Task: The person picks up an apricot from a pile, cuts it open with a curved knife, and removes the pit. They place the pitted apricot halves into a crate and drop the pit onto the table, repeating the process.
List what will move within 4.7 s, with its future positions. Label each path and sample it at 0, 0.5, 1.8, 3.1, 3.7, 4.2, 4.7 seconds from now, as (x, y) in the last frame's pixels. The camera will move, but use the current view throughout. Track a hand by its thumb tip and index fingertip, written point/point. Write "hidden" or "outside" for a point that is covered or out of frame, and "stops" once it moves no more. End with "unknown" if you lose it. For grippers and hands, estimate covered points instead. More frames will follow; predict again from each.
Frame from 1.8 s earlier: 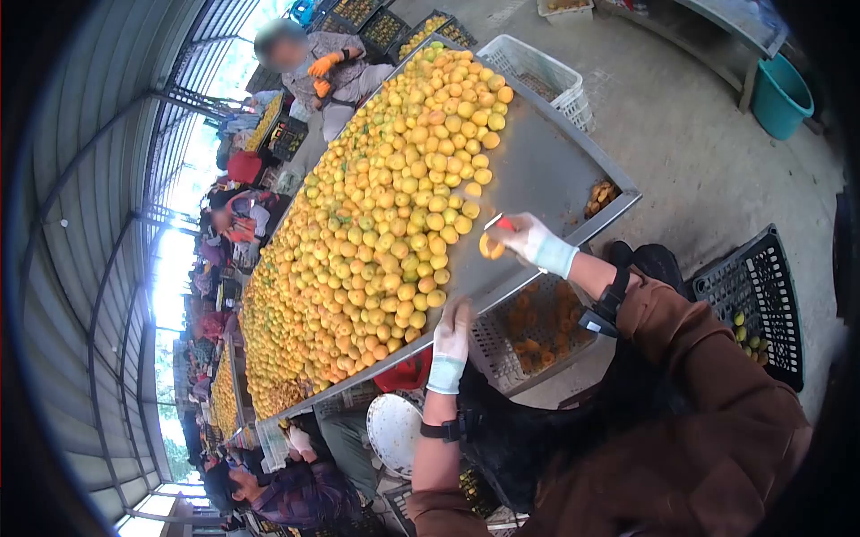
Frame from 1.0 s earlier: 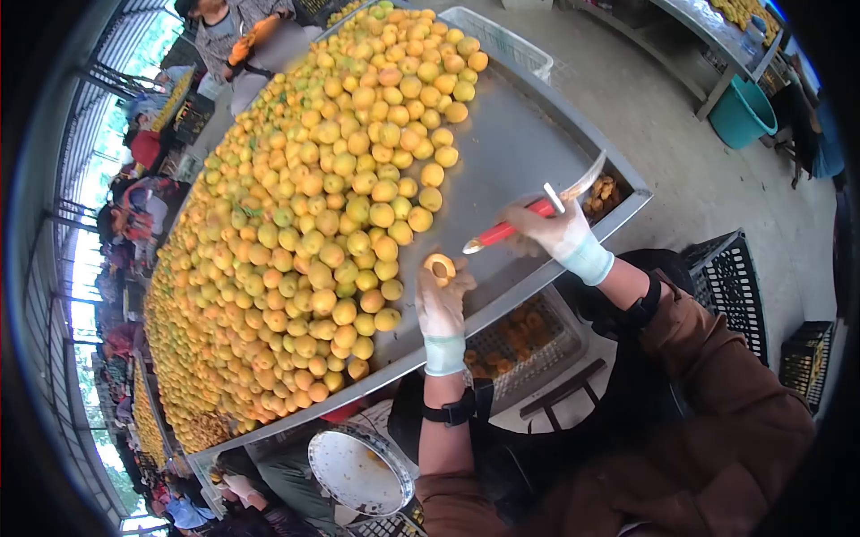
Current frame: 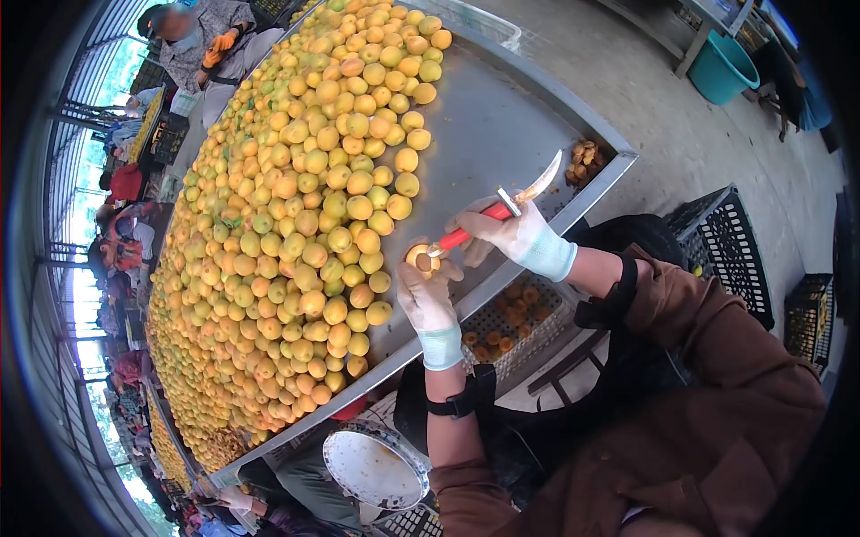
curved knife with red handle: (509, 203) (504, 201) (634, 83) (591, 209) (603, 230) (442, 188) (449, 162)
apricot half: (423, 259) (425, 259) (488, 201) hidden hidden hidden hidden
brown apricot pit: (425, 262) (425, 262) (560, 127) stops
left hand: (398, 266)/(422, 242) (401, 261)/(425, 243) (497, 198)/(483, 196) (528, 273)/(502, 206) (464, 412)/(438, 382) (377, 360)/(366, 353) (361, 240)/(329, 217)
right hand: (467, 231)/(456, 225) (465, 223)/(456, 221) (598, 75)/(596, 78) (579, 233)/(589, 248) (586, 255)/(597, 282) (431, 222)/(456, 237) (440, 192)/(457, 206)

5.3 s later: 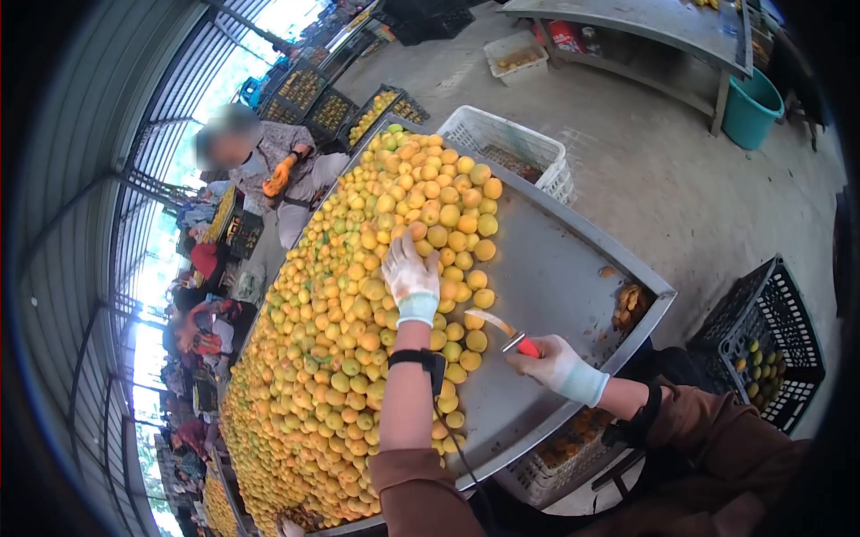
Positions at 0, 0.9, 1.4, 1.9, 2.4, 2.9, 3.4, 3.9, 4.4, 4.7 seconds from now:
curved knife with red handle: (513, 341) (515, 342) (531, 331) (546, 313) (547, 313) (503, 384) (465, 428) (488, 420) (483, 416) (479, 419)
yellow-orange apricot: hidden hidden hidden (461, 259) (463, 268) (453, 447) (431, 432) (439, 431) (459, 419) (474, 420)
left hand: (434, 253)/(406, 234) (442, 301)/(420, 277) (411, 297)/(407, 281) (464, 263)/(450, 246) (473, 269)/(450, 263) (433, 456)/(454, 431) (415, 444)/(426, 418) (422, 441)/(432, 412) (435, 426)/(459, 402) (450, 427)/(476, 406)
right hand: (507, 359)/(519, 371) (510, 363)/(514, 364) (529, 348)/(528, 350) (541, 329)/(542, 335) (540, 332)/(539, 335) (499, 403)/(505, 399) (471, 443)/(480, 431) (490, 432)/(498, 420) (487, 426)/(489, 417) (485, 432)/(486, 422)

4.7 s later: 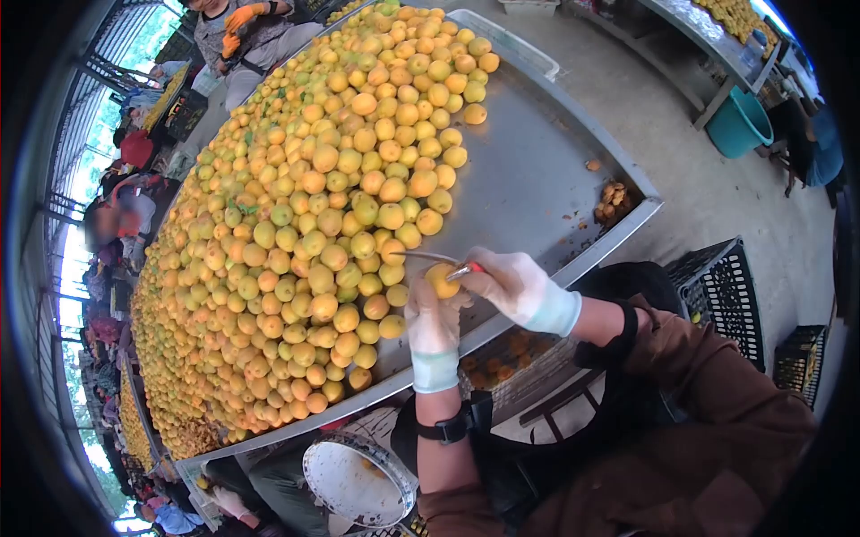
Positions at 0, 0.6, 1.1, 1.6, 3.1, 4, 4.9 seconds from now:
curved knife with red handle: (460, 268) (454, 264) (473, 255) (484, 259) (482, 240) (475, 255) (481, 231)
yellow-orange apricot: (442, 279) (427, 282) (448, 264) (427, 265) (440, 262) (452, 271) (433, 266)
left hand: (411, 283)/(443, 264) (435, 287)/(412, 267) (444, 277)/(435, 250) (441, 274)/(415, 250) (454, 274)/(424, 247) (465, 287)/(438, 255) (446, 275)/(416, 252)
right hand: (468, 285)/(465, 277) (457, 271)/(460, 289) (483, 244)/(498, 288) (491, 269)/(490, 260) (490, 236)/(508, 281) (483, 271)/(479, 267) (492, 224)/(504, 270)

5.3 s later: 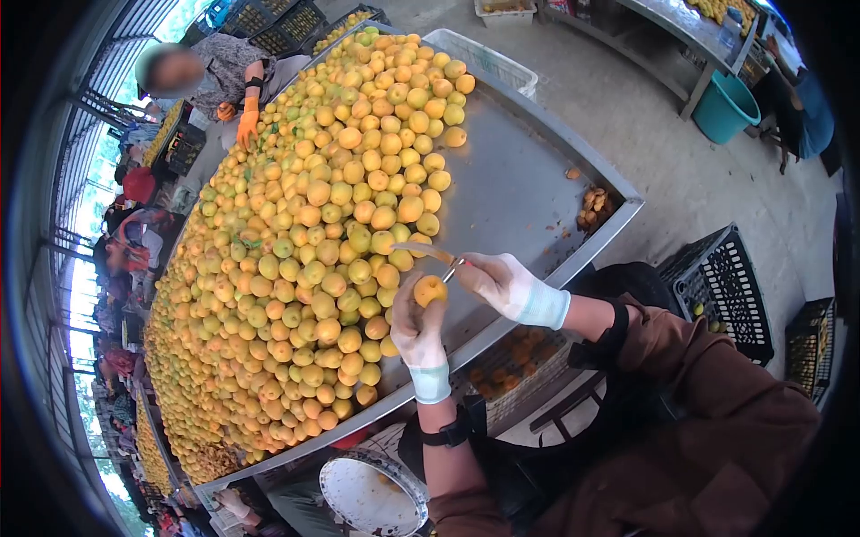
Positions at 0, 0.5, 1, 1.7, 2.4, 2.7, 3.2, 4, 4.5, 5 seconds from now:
curved knife with red handle: (454, 263) (453, 283) (448, 286) (449, 273) (452, 281) (459, 258) (456, 280) (449, 290) (448, 295) (442, 303)
yellow-orange apricot: (430, 291) (436, 305) (436, 308) (428, 296) (399, 287) (393, 290) (410, 288) (391, 292) (389, 297) (405, 297)
left hand: (438, 299)/(419, 278) (418, 304)/(435, 287) (416, 303)/(436, 291) (410, 300)/(427, 280) (409, 297)/(381, 279) (408, 300)/(377, 285) (419, 297)/(393, 276) (403, 302)/(373, 284) (403, 306)/(371, 288) (399, 308)/(407, 291)
right hand: (463, 282)/(461, 276) (458, 297)/(457, 291) (451, 296)/(453, 295) (456, 262)/(479, 299) (456, 300)/(455, 291) (464, 273)/(475, 269) (460, 294)/(466, 288) (453, 305)/(466, 295) (449, 312)/(467, 298) (441, 319)/(459, 308)

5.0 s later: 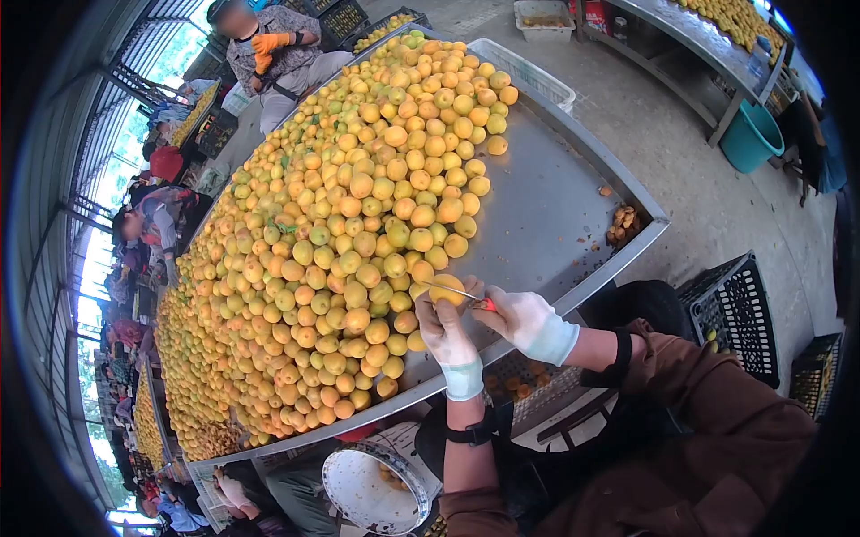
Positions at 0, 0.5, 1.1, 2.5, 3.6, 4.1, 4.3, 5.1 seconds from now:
yellow-orange apricot: (445, 291) (448, 281) (451, 281) (431, 292) (429, 305) (431, 308) (440, 299) (461, 293)
left hand: (440, 301)/(446, 286) (447, 290)/(442, 270) (451, 291)/(445, 270) (422, 308)/(435, 280) (429, 314)/(413, 293) (432, 319)/(424, 296) (433, 311)/(442, 292) (447, 302)/(465, 282)
right hand: (477, 315)/(493, 307) (482, 306)/(494, 302) (479, 309)/(490, 304) (480, 325)/(497, 312) (482, 325)/(493, 314) (481, 333)/(493, 321) (473, 325)/(486, 312) (486, 317)/(491, 307)

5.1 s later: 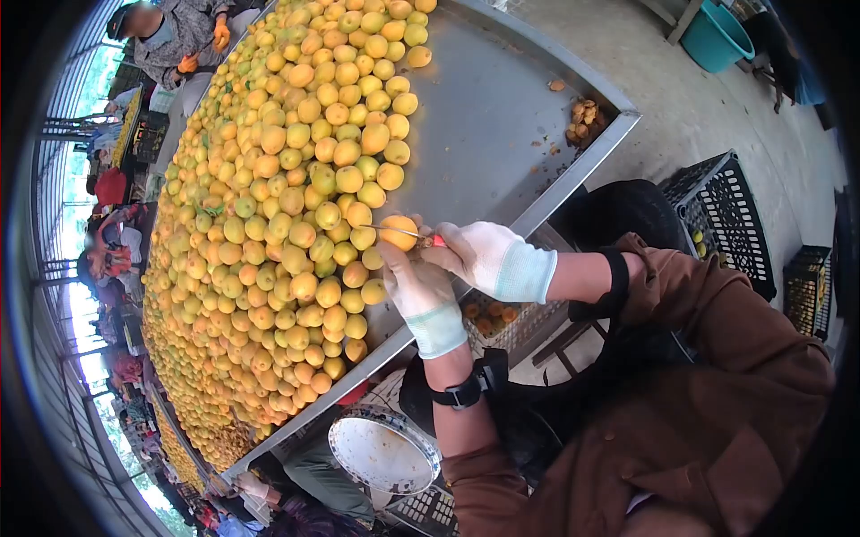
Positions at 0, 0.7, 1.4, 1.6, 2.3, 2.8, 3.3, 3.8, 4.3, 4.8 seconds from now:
curved knife with red handle: (426, 239) (425, 248) (425, 236) (422, 236) (426, 257) (427, 217) (446, 162) (439, 168) (485, 122) (498, 188)
yellow-orange apricot: (396, 234) (369, 242) (383, 231) (380, 230) (381, 249) (353, 247) (450, 209) (447, 213) (400, 245) (399, 234)
apricot half without pit: hidden hidden hidden hidden hidden hidden (423, 230) (479, 322) hidden hidden
left hand: (378, 249)/(401, 219) (349, 261)/(370, 226) (360, 247)/(384, 220) (363, 246)/(385, 221) (374, 244)/(387, 245) (345, 253)/(358, 233) (438, 236)/(409, 213) (436, 253)/(439, 233) (391, 240)/(397, 223) (376, 244)/(390, 215)
right hand: (432, 257)/(438, 242) (430, 266)/(448, 251) (428, 254)/(445, 243) (426, 253)/(433, 248) (430, 273)/(431, 269) (432, 233)/(449, 251) (445, 185)/(447, 206) (437, 185)/(443, 209) (453, 159)/(439, 168) (453, 222)/(439, 208)

